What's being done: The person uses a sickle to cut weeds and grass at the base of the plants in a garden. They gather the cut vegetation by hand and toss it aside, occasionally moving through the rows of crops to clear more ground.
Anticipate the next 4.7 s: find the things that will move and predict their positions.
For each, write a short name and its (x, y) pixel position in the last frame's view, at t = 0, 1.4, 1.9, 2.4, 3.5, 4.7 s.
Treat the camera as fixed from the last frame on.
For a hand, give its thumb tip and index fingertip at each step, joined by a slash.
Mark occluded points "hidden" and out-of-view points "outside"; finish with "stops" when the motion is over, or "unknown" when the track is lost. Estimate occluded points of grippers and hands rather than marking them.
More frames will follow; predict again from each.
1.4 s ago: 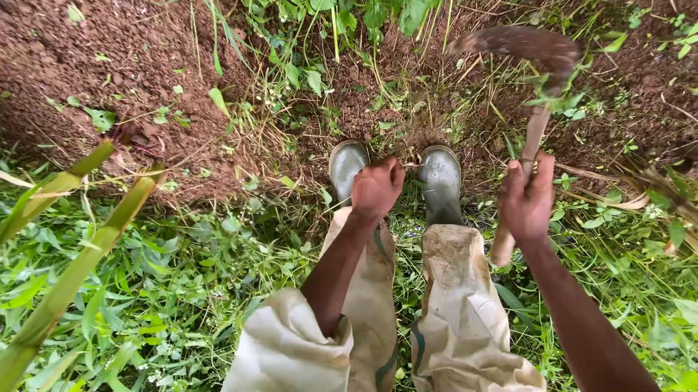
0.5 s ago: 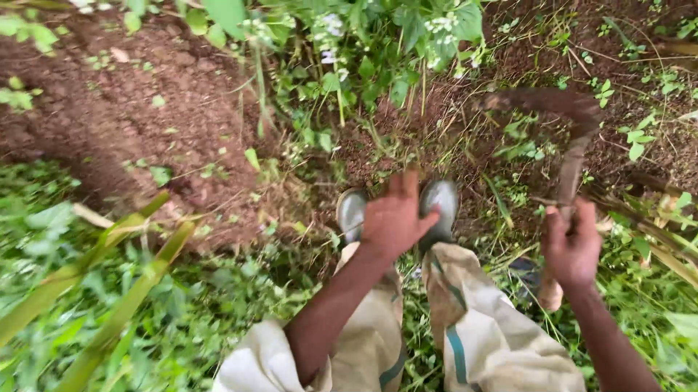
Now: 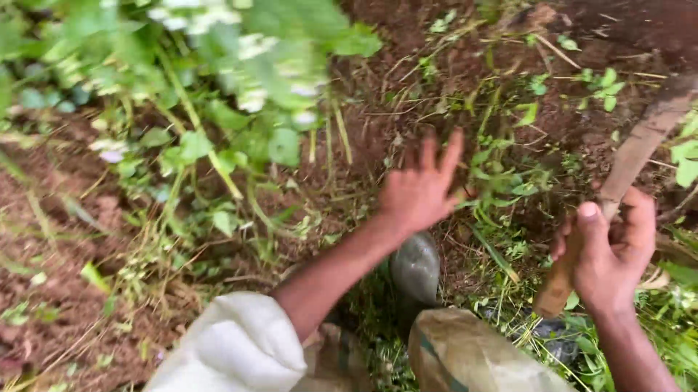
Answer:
sickle with wooden handle: (633, 158) (536, 222) (631, 193) (661, 157) (630, 147) (495, 91)
small bunch of thin grass stems: hidden (402, 154) (402, 124) hidden hidden hidden
bunch of leafy white-flowered weeds: (185, 98) (185, 98) (185, 98) (185, 98) (185, 98) outside
left hand: (476, 197)/(459, 127) (404, 150)/(392, 166) (397, 106)/(387, 121) (514, 145)/(488, 146) (363, 110)/(374, 98) (219, 32)/outside
right hand: (588, 205)/(601, 198) (521, 260)/(526, 257) (601, 252)/(613, 240) (615, 211)/(641, 181) (580, 204)/(587, 185) (474, 150)/(476, 135)

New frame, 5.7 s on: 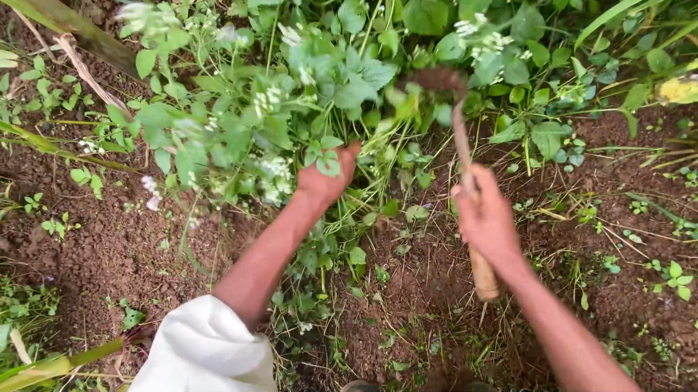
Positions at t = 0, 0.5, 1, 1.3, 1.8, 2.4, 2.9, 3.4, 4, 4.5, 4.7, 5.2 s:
sickle with wooden handle: (465, 158) (459, 198) (438, 188) (478, 171) (486, 190) outside (372, 95) (385, 104) (413, 61) (429, 125) (446, 83) (493, 250)
bunch of leafy white-flowered weeds: (284, 125) (280, 125) (285, 133) (278, 133) (248, 121) (275, 128) (290, 143) (306, 148) (321, 165) (339, 188) (341, 195) (357, 246)
left hand: (304, 155)/(336, 139) (300, 169)/(330, 133) (313, 185)/(323, 131) (332, 197)/(324, 135) (288, 146)/(229, 75) (292, 142)/(277, 140) (325, 152)/(319, 147) (319, 162)/(318, 166) (346, 171)/(340, 173) (388, 210)/(376, 201) (385, 217)/(374, 209) (382, 271)/(384, 249)
right hand: (459, 196)/(459, 180) (457, 228)/(457, 211) (433, 211)/(428, 202) (465, 219)/(468, 195) (475, 240)/(475, 213) (408, 56)/(411, 40) (379, 128)/(384, 126) (405, 142)/(402, 135) (418, 107)/(419, 103) (445, 162)/(439, 140) (445, 136)/(439, 141) (498, 276)/(495, 266)

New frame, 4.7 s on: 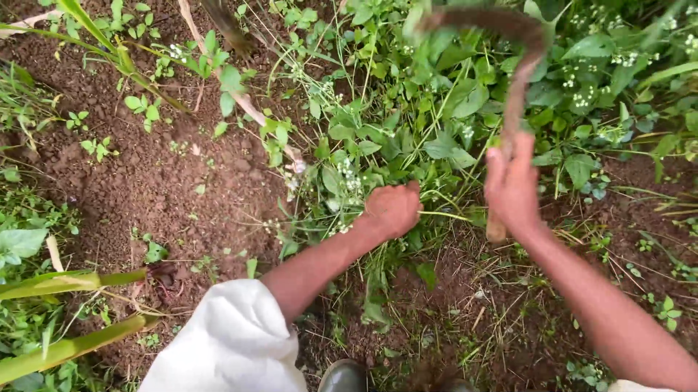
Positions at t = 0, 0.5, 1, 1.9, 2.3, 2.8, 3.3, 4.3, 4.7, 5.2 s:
sickle with wooden handle: (515, 103) (508, 266) (558, 205) (569, 195) (584, 188) (550, 181) (623, 80) (552, 73) (518, 110) (506, 161)
bunch of leafy white-flowered weeds: (382, 185) (392, 235) (399, 207) stops
bunch of long grass and leafy weeds: hidden hidden (431, 131) (431, 131) (453, 113) (392, 128) (395, 124) (404, 129) (412, 140) (405, 147)
left hand: (418, 215)/(407, 205) (409, 263)/(411, 244) (417, 278)/(417, 205) (437, 158)/(477, 146) (474, 168)/(498, 129) (407, 150)/(393, 106) (416, 133)/(386, 116) (424, 145)/(400, 144) (427, 151)/(409, 158) (420, 154)/(404, 164)
right hand: (500, 151)/(493, 155) (509, 290)/(506, 281) (545, 246)/(546, 228) (554, 238)/(561, 215) (559, 229)/(570, 205) (536, 221)/(545, 200) (554, 120)/(565, 102) (511, 127)/(515, 108) (520, 159)/(515, 143) (508, 199)/(504, 184)

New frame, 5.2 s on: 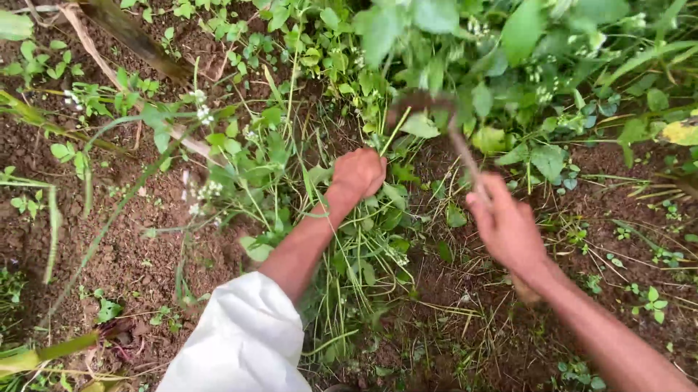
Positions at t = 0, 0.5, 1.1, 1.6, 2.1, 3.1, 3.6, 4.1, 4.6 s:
sickle with wooden handle: (469, 163) (424, 177) (486, 233) (585, 236) (537, 231) (517, 141) (508, 178) (493, 255) (419, 207)
bunch of long grass and leafy weeds: (365, 158) (379, 199) (371, 264) (295, 209) (295, 209) (295, 209) (295, 209) (295, 209) hidden
handful of green weed stems: hidden hidden hidden (410, 144) (403, 147) (401, 157) (400, 222) (404, 239) (349, 243)
left hand: (383, 163)/(369, 174) (403, 207)/(389, 212) (398, 291)/(381, 276) (511, 237)/(482, 175) (414, 172)/(374, 141) (388, 182)/(385, 192) (383, 242)/(376, 244) (398, 286)/(407, 238) (371, 196)/(375, 132)
right hand: (476, 203)/(471, 187) (441, 208)/(434, 193) (488, 257)/(486, 242) (565, 273)/(570, 256) (532, 273)/(536, 250) (497, 192)/(499, 175) (499, 223)/(493, 209) (491, 282)/(484, 279) (415, 228)/(412, 220)

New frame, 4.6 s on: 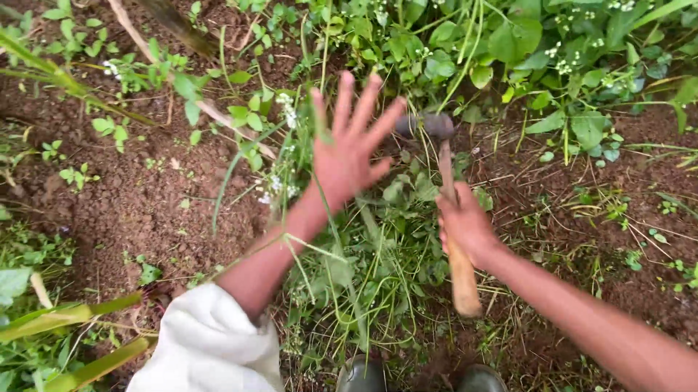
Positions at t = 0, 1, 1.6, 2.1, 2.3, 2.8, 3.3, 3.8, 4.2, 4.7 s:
sickle with wooden handle: (447, 180) (405, 140) (439, 182) (421, 156) (465, 137) (428, 170) (403, 210) (379, 209) (415, 143) (437, 145)
thin flowering stems and grass: (300, 136) (283, 133) (276, 136) (281, 145) (287, 141) (302, 171) (252, 183) (267, 242) (280, 256) (291, 271)
long dry maize leaf: (196, 103) (196, 103) (196, 103) (196, 103) (196, 103) (196, 103) (185, 112) (205, 149) (215, 164) (229, 177)
left hand: (398, 167)/(404, 99) (318, 125)/(315, 127) (315, 138)/(307, 141) (319, 143)/(314, 148) (320, 142)/(314, 145) (341, 169)/(335, 176) (296, 192)/(264, 168) (288, 247)/(278, 239) (305, 264)/(298, 251) (319, 279)/(314, 262)
right hand: (443, 200)/(439, 193) (405, 161)/(404, 156) (439, 193)/(441, 185) (418, 171)/(416, 171) (456, 162)/(453, 160) (425, 189)/(425, 186) (405, 219)/(409, 209) (393, 212)/(389, 214) (409, 181)/(406, 179) (423, 185)/(420, 183)

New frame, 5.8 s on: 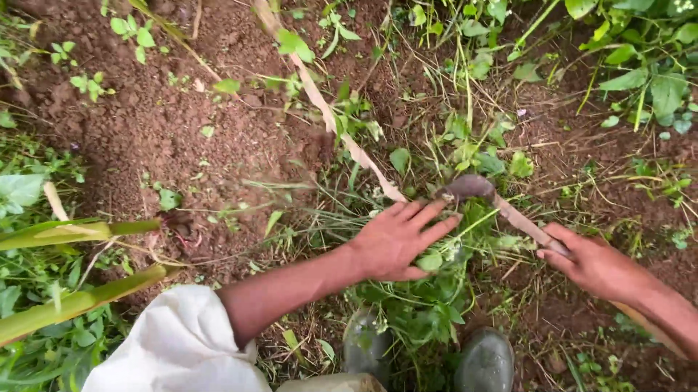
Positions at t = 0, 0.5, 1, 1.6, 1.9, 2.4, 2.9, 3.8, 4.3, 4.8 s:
sickle with wooden handle: (523, 225) (507, 196) (582, 205) (541, 252) (627, 200) (667, 204) (614, 202) (587, 229) (600, 219) (619, 203)
bunch of leafy white-flowered weeds: (420, 267) (418, 280) (425, 302) (425, 293) (419, 290) (419, 290) (419, 290) (418, 302) (404, 303) (413, 308)
thin flowering stems and grass: (371, 218) (365, 244) (371, 247) (372, 231) hidden hidden hidden hidden hidden hidden
long dry maize leaf: (327, 114) (275, 128) stops
left hand: (433, 280)/(451, 220) (399, 295)/(426, 245) (393, 307)/(428, 269) (400, 295)/(438, 248) (500, 236)/(512, 214) (477, 155)/(498, 137) (480, 164)/(475, 161) (448, 345)/(454, 268) (412, 351)/(436, 294) (455, 218)/(438, 222)
right hand: (549, 258)/(542, 241) (516, 209)/(511, 209) (583, 244)/(575, 236) (556, 284)/(547, 280) (612, 233)/(615, 232) (642, 236)/(651, 234) (608, 237)/(607, 223) (589, 259)/(586, 247) (595, 248)/(595, 238) (616, 236)/(617, 228)

